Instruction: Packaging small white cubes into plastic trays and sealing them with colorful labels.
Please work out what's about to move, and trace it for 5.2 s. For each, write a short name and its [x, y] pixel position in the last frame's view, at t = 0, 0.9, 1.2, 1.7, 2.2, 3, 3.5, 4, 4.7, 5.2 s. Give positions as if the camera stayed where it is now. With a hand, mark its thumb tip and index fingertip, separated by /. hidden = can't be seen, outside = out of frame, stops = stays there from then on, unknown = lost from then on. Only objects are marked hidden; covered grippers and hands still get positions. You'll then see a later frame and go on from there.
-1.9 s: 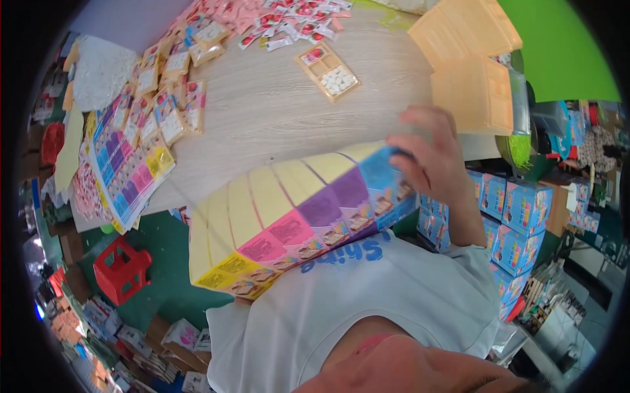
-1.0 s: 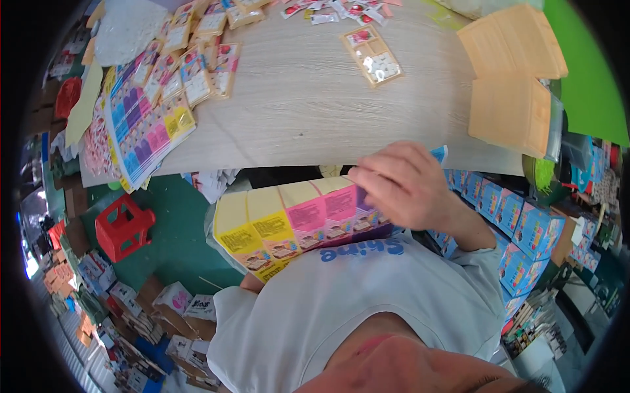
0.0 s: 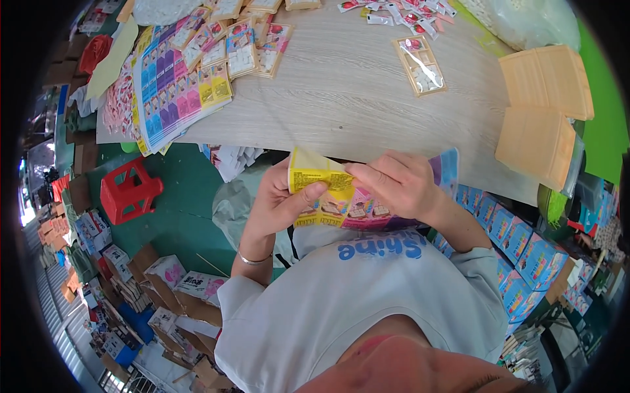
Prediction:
colorful label sheet: [369, 196] [377, 198] [381, 198] [393, 192] [386, 147] [388, 145] [385, 134] stops
filled plastic candy tray: [420, 66] [420, 66] [420, 66] [420, 66] [420, 66] [420, 66] [420, 66] [415, 74] [410, 74] [418, 73]
yellow label strip: [308, 195] [321, 199] [325, 191] [335, 185] [321, 140] [327, 139] [392, 233] [437, 64] [413, 67] [421, 67]
left hand: [322, 187]/[329, 177] [335, 182]/[320, 177] [329, 164]/[318, 158] [335, 153]/[334, 145] [322, 100]/[317, 102] [323, 100]/[329, 100] [310, 90]/[311, 84] [422, 104]/[427, 63] [399, 66]/[386, 68] [412, 65]/[393, 59]
right hand: [362, 182]/[352, 166] [356, 171]/[356, 169] [361, 167]/[366, 165] [373, 160]/[379, 157] [458, 122]/[463, 110] [339, 107]/[329, 93] [435, 252]/[438, 243] [464, 75]/[472, 68] [431, 68]/[443, 65] [431, 72]/[451, 69]

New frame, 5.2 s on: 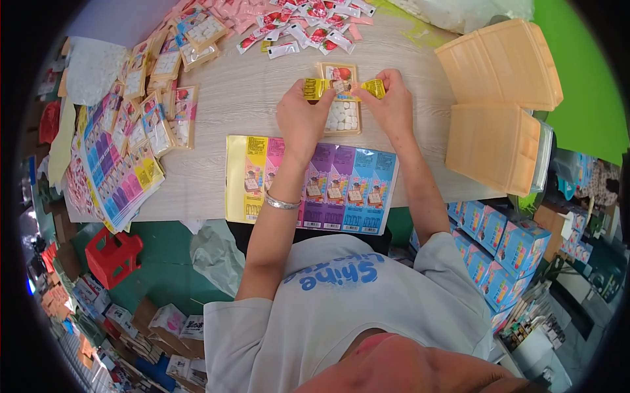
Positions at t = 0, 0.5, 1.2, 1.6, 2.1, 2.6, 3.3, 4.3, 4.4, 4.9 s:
filled plastic candy tray: [340, 98] [331, 136] [337, 194] [341, 176] [331, 236] [242, 160] [177, 109] [144, 72] [129, 78] [137, 69]
yellow label strip: [343, 89] [331, 131] [329, 191] [332, 179] [333, 231] [247, 156] [174, 103] [143, 70] [128, 76] hidden
beige compartment tray: hidden hidden hidden hidden hidden hidden [526, 145] [319, 96] stops
left hand: [331, 92]/[309, 90] [317, 139]/[303, 116] [318, 193]/[321, 157] [330, 179]/[305, 142] [318, 240]/[321, 231] [231, 152]/[231, 146] [313, 187]/[309, 139] [169, 79]/[143, 72] [153, 79]/[127, 74] [308, 153]/[304, 136]
right hand: [356, 91]/[379, 80] [356, 137]/[351, 121] [347, 169]/[330, 164] [350, 189]/[350, 170] [342, 233]/[340, 230] [339, 205]/[340, 189] [515, 159]/[521, 165] [343, 110]/[350, 103] [364, 110]/[370, 99] [515, 158]/[517, 160]

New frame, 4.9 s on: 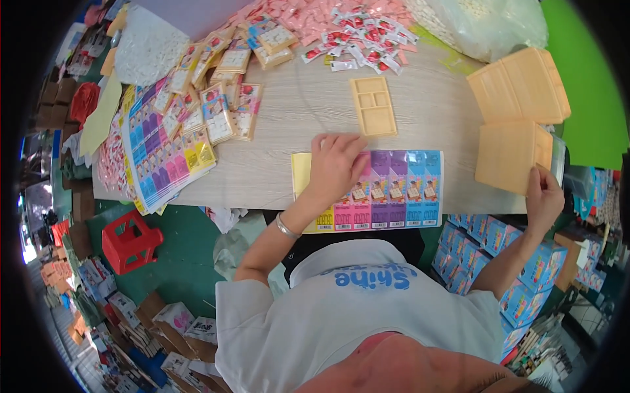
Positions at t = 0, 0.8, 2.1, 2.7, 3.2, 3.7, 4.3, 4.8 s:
beige compartment tray: [374, 105] [334, 111] [299, 110] stops
beige compartment tray: [542, 157] [372, 103] [342, 106] [334, 106] stops
beige compartment tray: hidden hidden [389, 105] [379, 105] [374, 103] stops
beige compartment tray: hidden hidden hidden [557, 155] [420, 101] [414, 104] [408, 102] [407, 104]
beige compartment tray: hidden hidden hidden hidden hidden [542, 164] [442, 105] [444, 111]
left hand: [361, 155]/[360, 140] [346, 119]/[344, 89] [364, 123]/[357, 90] [369, 119]/[374, 93] [398, 126]/[404, 97] [412, 131]/[414, 103] [415, 131]/[417, 97] [445, 140]/[450, 110]
right hand: [534, 169]/[536, 172] [364, 121]/[369, 124] [407, 116]/[413, 103] [548, 170]/[548, 173] [426, 122]/[432, 113] [537, 172]/[538, 178] [440, 111]/[445, 112] [463, 10]/[463, 13]

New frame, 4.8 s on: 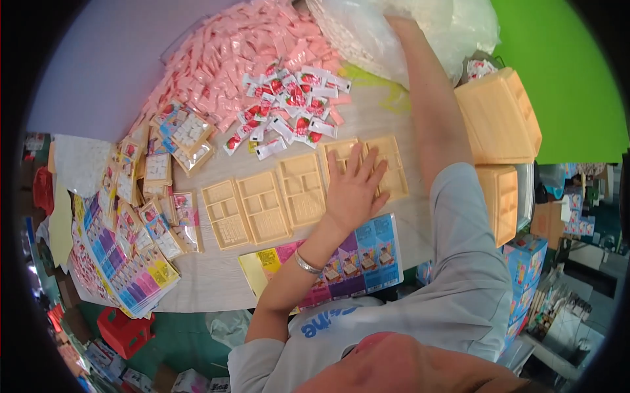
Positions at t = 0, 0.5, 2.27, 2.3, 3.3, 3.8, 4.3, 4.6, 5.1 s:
left hand: [385, 195]/[382, 161] [370, 204]/[355, 157] [383, 215]/[369, 172] [381, 215]/[367, 172] [379, 192]/[380, 180] [378, 204]/[381, 183] [388, 223]/[384, 184] [383, 215]/[366, 175] [378, 221]/[371, 185]
right hand: [373, 23]/[374, 26] [387, 6]/[379, 12] [402, 155]/[398, 152] [399, 156]/[395, 154] [392, 185]/[391, 178] [392, 186]/[389, 175] [399, 189]/[405, 173] [394, 187]/[398, 180] [384, 193]/[384, 184]

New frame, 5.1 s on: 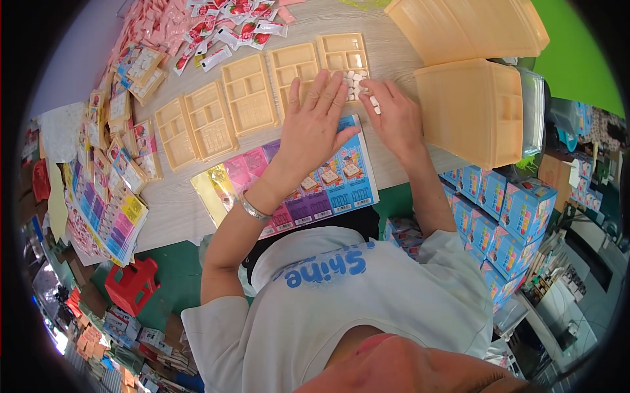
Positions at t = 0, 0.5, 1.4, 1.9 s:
left hand: [355, 130]/[346, 85] [357, 132]/[348, 85] [297, 105]/[295, 76] [339, 101]/[342, 89]
right hand: [363, 96]/[363, 85] [368, 100]/[364, 88] [350, 93]/[347, 73] [390, 50]/[377, 44]

